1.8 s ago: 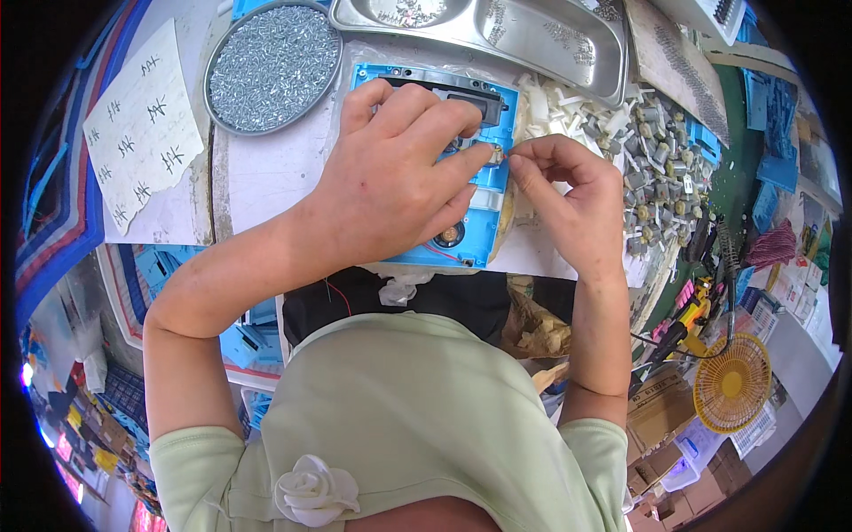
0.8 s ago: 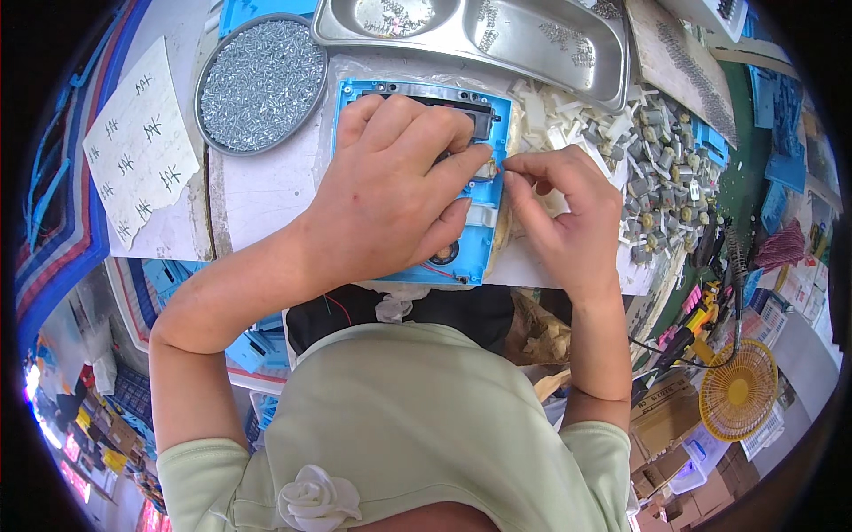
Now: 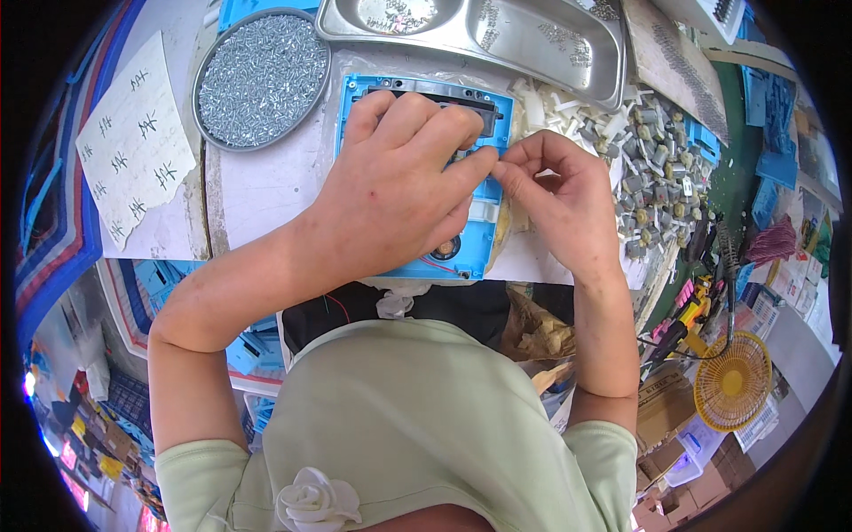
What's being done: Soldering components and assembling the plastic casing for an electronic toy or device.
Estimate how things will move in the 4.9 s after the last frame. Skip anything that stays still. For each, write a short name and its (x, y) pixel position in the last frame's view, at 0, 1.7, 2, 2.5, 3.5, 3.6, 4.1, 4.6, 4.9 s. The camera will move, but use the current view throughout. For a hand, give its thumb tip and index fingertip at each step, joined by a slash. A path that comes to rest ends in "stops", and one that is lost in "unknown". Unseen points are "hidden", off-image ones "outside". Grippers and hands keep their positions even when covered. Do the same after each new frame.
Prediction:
blue plastic casing cover: hidden hidden hidden hidden (780, 169) (780, 169) (763, 151) hidden (378, 5)
left hand: (454, 198)/(494, 156) (456, 133)/(475, 101) (440, 176)/(481, 144) (417, 192)/(459, 160) (428, 189)/(469, 148) (431, 175)/(468, 141) (419, 180)/(452, 154) (552, 226)/(563, 109) (414, 51)/outside
right hand: (497, 171)/(501, 164) (483, 192)/(497, 162) (467, 207)/(479, 169) (741, 122)/(744, 121) (806, 156)/(809, 160) (794, 154)/(795, 154) (719, 156)/(730, 145) unknown

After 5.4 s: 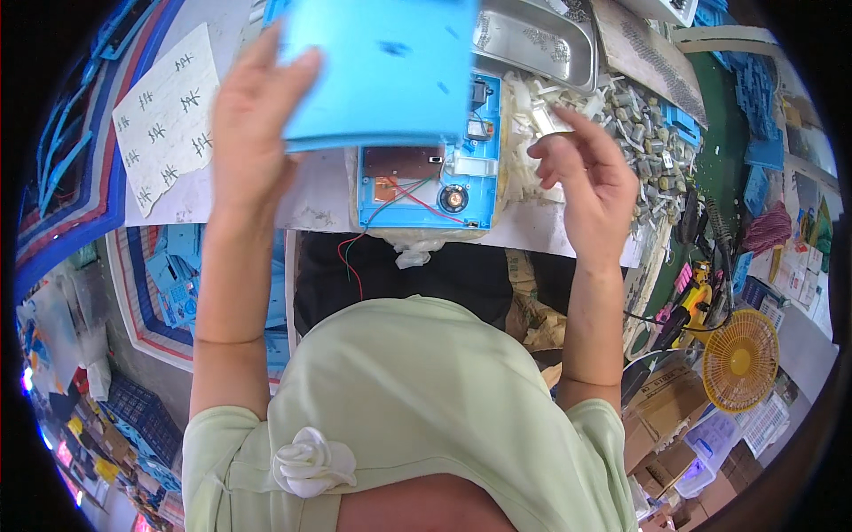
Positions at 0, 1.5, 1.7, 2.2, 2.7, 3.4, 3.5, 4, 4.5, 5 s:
blue plastic casing cover: (379, 64) (446, 142) (435, 143) (436, 139) (432, 142) stops
left hand: (311, 54)/(319, 20) (397, 172)/(383, 87) (388, 173)/(373, 92) (403, 173)/(376, 95) (378, 183)/(360, 115) (282, 89)/(278, 74) (272, 79)/(270, 71) (280, 70)/(270, 74) (376, 97)/(359, 98) (373, 99)/(339, 102)
right hand: (543, 146)/(549, 105) (497, 191)/(522, 141) (489, 185)/(508, 133) (496, 191)/(505, 149) (489, 202)/(499, 144) (493, 176)/(486, 134) (495, 167)/(492, 137) (329, 54)/(329, 42) (459, 32)/(462, 28) (494, 81)/(497, 73)

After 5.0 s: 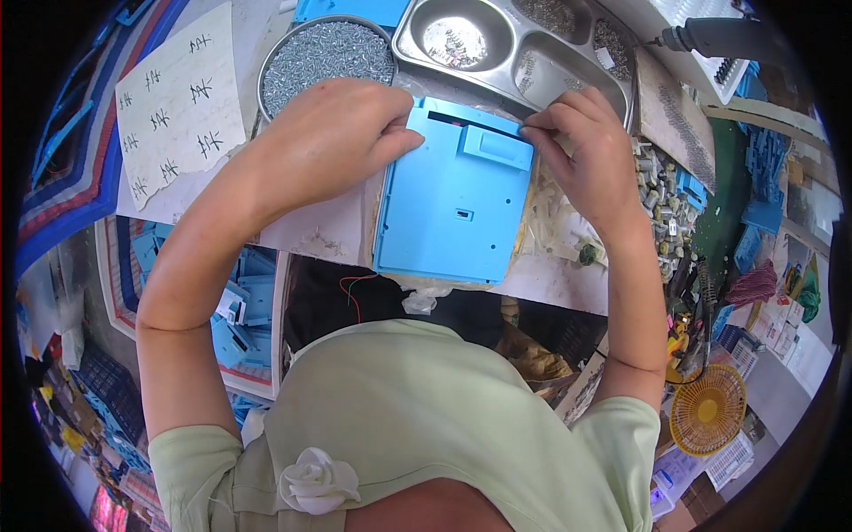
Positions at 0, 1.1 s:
left hand: (408, 134)/(371, 129) (318, 89)/(305, 73)
right hand: (531, 134)/(536, 126) (489, 247)/(497, 233)

